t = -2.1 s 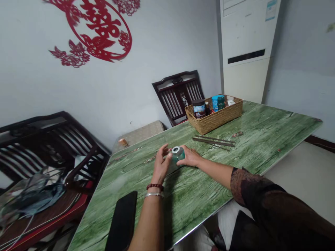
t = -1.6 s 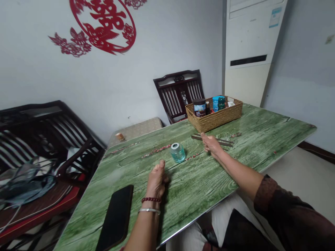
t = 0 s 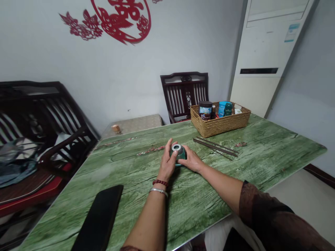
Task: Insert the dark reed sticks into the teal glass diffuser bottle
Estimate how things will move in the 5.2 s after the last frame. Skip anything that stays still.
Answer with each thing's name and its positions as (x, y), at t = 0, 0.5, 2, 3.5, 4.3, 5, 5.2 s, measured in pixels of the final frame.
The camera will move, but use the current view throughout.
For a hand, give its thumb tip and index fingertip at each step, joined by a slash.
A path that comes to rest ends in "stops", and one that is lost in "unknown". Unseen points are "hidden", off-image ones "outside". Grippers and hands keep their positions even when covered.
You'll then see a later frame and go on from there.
silver ring cap: (176, 148) (176, 147) (176, 148) (156, 155) (157, 157) stops
left hand: (178, 150)/(172, 139) (178, 150)/(174, 139) (164, 145)/(162, 139) (162, 156)/(156, 149) (171, 147)/(166, 143) (147, 148)/(146, 146) (164, 147)/(161, 142)
right hand: (177, 162)/(178, 147) (177, 161)/(178, 147) (177, 163)/(178, 148) (176, 163)/(178, 148) (205, 143)/(204, 143) (212, 143)/(211, 145) (211, 141)/(210, 143)

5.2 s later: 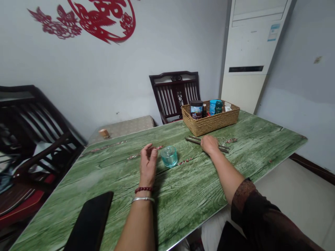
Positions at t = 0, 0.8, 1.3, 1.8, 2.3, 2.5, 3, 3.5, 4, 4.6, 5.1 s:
dark reed stick: hidden (186, 118) (172, 132) stops
dark reed stick: hidden hidden hidden hidden hidden hidden (204, 141) (177, 121) (168, 134) stops
left hand: (155, 150)/(151, 145) (181, 161)/(173, 148) stops
right hand: (203, 140)/(203, 142) (182, 120)/(183, 117) (186, 133)/(185, 132) (205, 144)/(204, 143) (204, 145)/(203, 144) (204, 145)/(202, 144) (204, 139)/(202, 140) (185, 117)/(188, 119) (176, 133)/(177, 134) (202, 146)/(202, 145) (201, 148)/(200, 148)

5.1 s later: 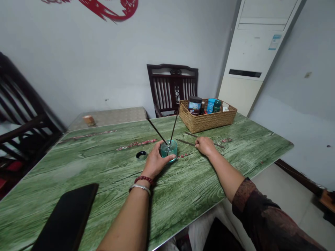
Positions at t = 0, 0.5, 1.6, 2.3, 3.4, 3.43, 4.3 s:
dark reed stick: (198, 146) (201, 142) (170, 125) (163, 126) (163, 126) (163, 126) hidden
dark reed stick: hidden hidden hidden (199, 146) (181, 115) (179, 116) (171, 124)
right hand: (196, 146)/(196, 146) (198, 142)/(196, 141) (169, 121)/(170, 121) (196, 145)/(197, 145) (171, 126)/(176, 126) (168, 126)/(173, 126) (167, 125)/(171, 124)

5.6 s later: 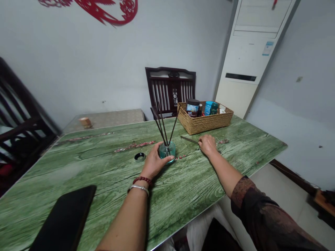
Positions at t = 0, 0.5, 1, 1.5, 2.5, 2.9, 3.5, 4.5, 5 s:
dark reed stick: hidden (199, 145) (202, 112) (172, 122) (170, 124) (170, 124) (170, 124) hidden hidden
dark reed stick: hidden hidden (199, 151) (199, 151) (199, 146) (200, 147) (200, 119) (168, 126) hidden
right hand: (200, 142)/(199, 142) (200, 144)/(197, 144) (197, 118)/(197, 118) (170, 122)/(173, 123) (199, 141)/(198, 140) (200, 145)/(200, 146) (199, 120)/(199, 118) (169, 139)/(168, 135) (186, 148)/(184, 149)

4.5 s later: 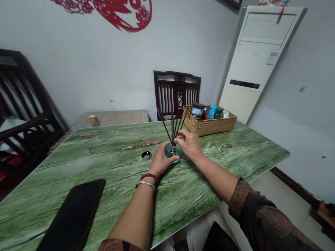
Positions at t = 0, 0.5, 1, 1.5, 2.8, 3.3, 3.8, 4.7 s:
teal glass diffuser bottle: (173, 152) (173, 152) (168, 141) (167, 133) (167, 133) (167, 135) (175, 159) (176, 157)
left hand: (178, 157)/(172, 144) (177, 156)/(170, 144) (172, 141)/(166, 134) (165, 131)/(154, 127) (160, 137)/(149, 131) (173, 133)/(166, 126) (179, 156)/(175, 149) (150, 156)/(149, 148)
right hand: (176, 139)/(175, 135) (190, 150)/(188, 150) (188, 151)/(186, 152) (186, 152)/(185, 152) (184, 143)/(183, 140) (175, 144)/(178, 141) (163, 147)/(170, 133) unknown

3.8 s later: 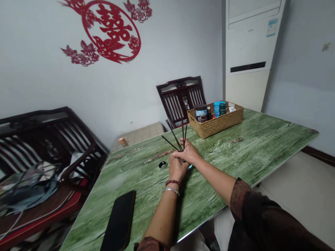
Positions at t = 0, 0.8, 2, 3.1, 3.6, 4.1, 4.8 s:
teal glass diffuser bottle: (187, 163) (187, 161) (187, 161) (187, 160) (186, 160) (186, 161) (178, 163)
silver ring cap: (163, 165) (164, 165) (183, 153) (184, 153) (185, 153) (184, 155) (176, 155)
left hand: (190, 160)/(185, 154) (167, 164)/(164, 157) (187, 155)/(181, 151) (186, 155)/(178, 145) (186, 155)/(179, 144) (186, 157)/(181, 148) (182, 162)/(175, 151)

